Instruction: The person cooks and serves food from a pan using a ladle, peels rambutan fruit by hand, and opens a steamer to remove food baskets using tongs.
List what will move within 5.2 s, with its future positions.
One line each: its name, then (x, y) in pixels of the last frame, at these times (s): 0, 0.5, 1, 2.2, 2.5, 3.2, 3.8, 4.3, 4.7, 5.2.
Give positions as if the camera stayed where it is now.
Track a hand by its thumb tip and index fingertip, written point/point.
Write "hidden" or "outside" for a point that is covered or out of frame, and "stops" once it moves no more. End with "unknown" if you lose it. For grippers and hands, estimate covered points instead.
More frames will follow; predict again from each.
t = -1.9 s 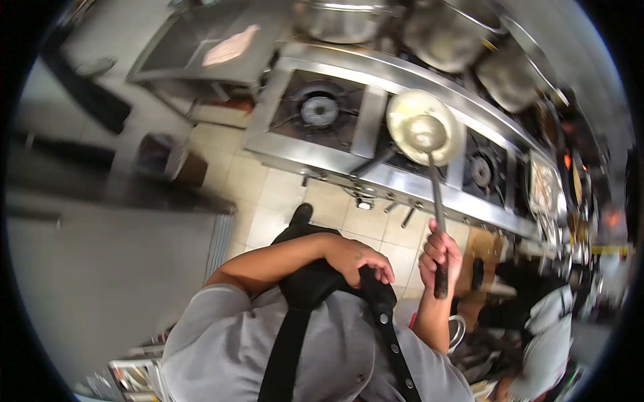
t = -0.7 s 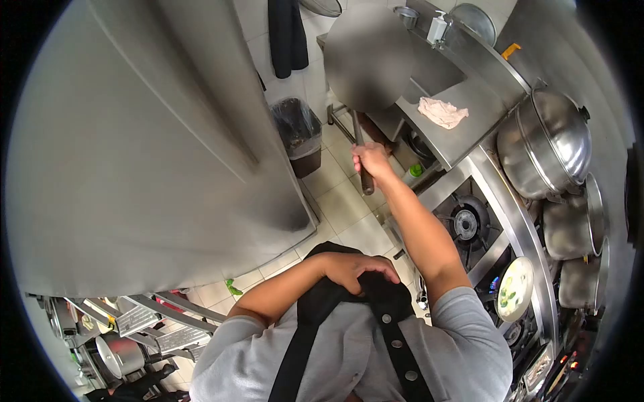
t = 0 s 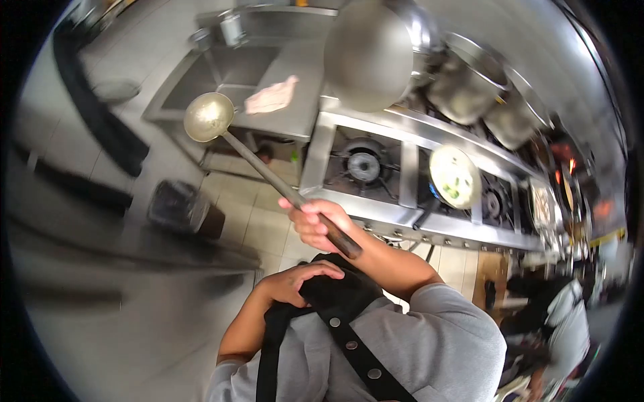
long-handled metal ladle: (257, 164) (472, 209) (484, 227) (479, 226) (482, 226) (482, 225) (480, 226) (484, 224) stops
left hand: (309, 309)/(344, 279) (381, 308)/(416, 294) (392, 264)/(386, 264) (339, 256)/(337, 259) (321, 263)/(319, 267) (322, 258)/(321, 260) (328, 256)/(327, 260) (323, 259)/(323, 264) stops
right hand: (307, 207)/(283, 204) (457, 257)/(454, 243) (467, 255)/(467, 253) (471, 251)/(468, 247) (472, 253)/(469, 250) (477, 255)/(472, 251) (475, 256)/(471, 254) (483, 256)/(477, 252) (483, 261)/(478, 257) (495, 262)/(487, 257)

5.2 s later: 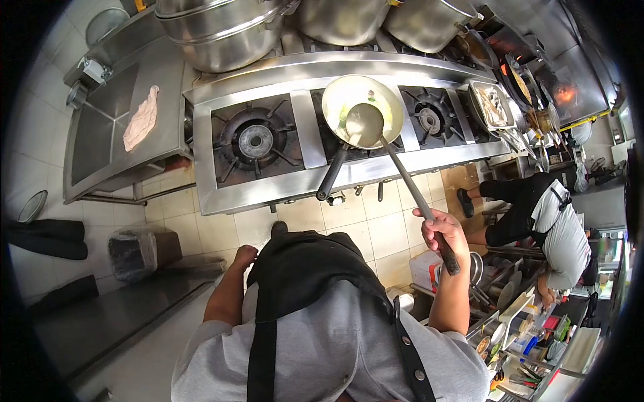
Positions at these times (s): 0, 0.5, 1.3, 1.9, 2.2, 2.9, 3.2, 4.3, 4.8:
long-handled metal ladle: (404, 176) (401, 173) (412, 157) (149, 235) (97, 266) (79, 279) (81, 273) (405, 153) (382, 160)
left hand: (256, 251)/(256, 256) (260, 251)/(261, 256) (268, 277)/(267, 278) (235, 303)/(237, 301) (231, 322)/(234, 320) (238, 336)/(242, 337) (250, 336)/(250, 334) (293, 235)/(294, 233) (323, 191)/(325, 197)
right hand: (429, 222)/(417, 215) (430, 215)/(411, 207) (441, 199)/(423, 190) (193, 261)/(184, 253) (124, 281)/(124, 278) (101, 284)/(102, 279) (104, 286)/(103, 284) (397, 195)/(396, 189) (384, 203)/(387, 197)

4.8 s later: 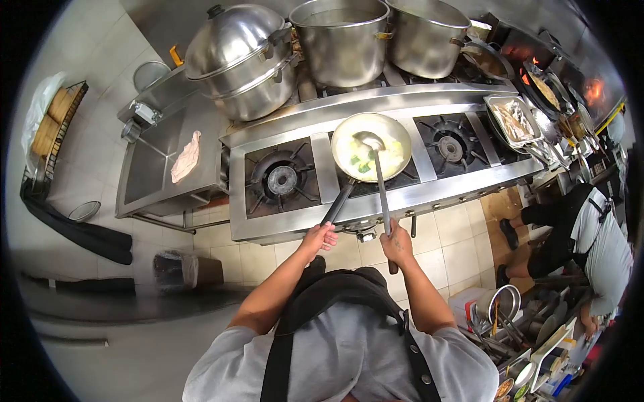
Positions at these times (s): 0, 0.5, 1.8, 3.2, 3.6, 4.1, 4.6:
long-handled metal ladle: (381, 191) (390, 200) (378, 201) (395, 179) (391, 191) (388, 196) (383, 193)
left hand: (328, 222)/(333, 228) (330, 221)/(335, 230) (274, 277)/(273, 281) (273, 271)/(274, 274) (273, 278)/(274, 280) (276, 271)/(277, 273) (276, 271)/(277, 274)
right hand: (385, 233)/(389, 227) (386, 256)/(386, 254) (371, 253)/(371, 252) (384, 217)/(391, 206) (381, 233)/(385, 222) (372, 235)/(373, 231) (368, 240)/(367, 237)

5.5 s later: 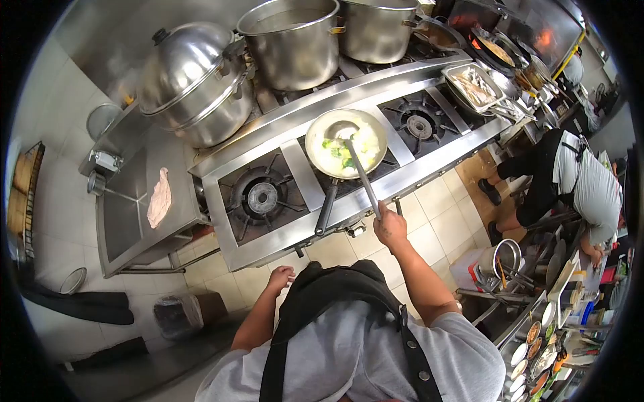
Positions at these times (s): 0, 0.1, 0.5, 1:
left hand: (291, 269)/(293, 269) (299, 262)/(300, 261) (334, 269)/(331, 270) (367, 266)/(366, 266)
right hand: (378, 221)/(381, 204) (380, 222)/(383, 205) (420, 213)/(414, 216) (440, 276)/(442, 279)

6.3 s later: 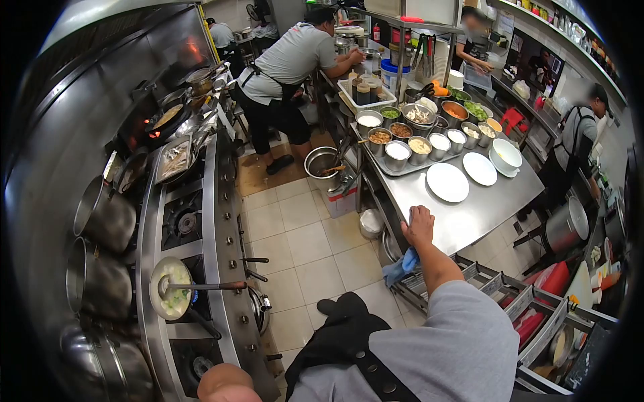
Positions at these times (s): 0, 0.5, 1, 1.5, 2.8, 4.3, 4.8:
long-handled metal ladle: (201, 286) (201, 286) (201, 286) (201, 286) (201, 286) (267, 272) (372, 245)
frying pan with black handle: (171, 288) (171, 288) (171, 288) (171, 288) (161, 290) (225, 249) (339, 203)

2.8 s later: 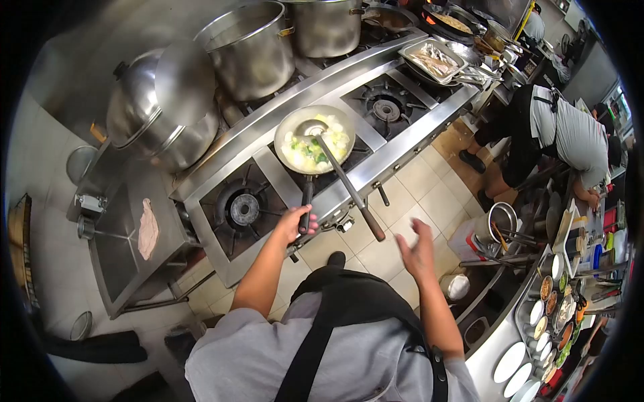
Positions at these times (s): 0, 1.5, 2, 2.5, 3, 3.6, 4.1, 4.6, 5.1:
long-handled metal ladle: (340, 175) (416, 272) (471, 361) (494, 395) outside hidden hidden outside outside
frying pan with black handle: (314, 140) (426, 218) (503, 317) (527, 355) (534, 384) (545, 398) (542, 400) stops
left hand: (309, 206)/(309, 210) (356, 280)/(354, 272) (418, 339)/(422, 331) (463, 345)/(470, 339) (488, 367)/(492, 363) (507, 395)/(510, 390) (509, 398)/(511, 393) (505, 396)/(508, 391) (521, 395)/(524, 390)
right hand: (401, 238)/(416, 223) (414, 310)/(407, 303) (460, 399)/(458, 390) outside outside unknown

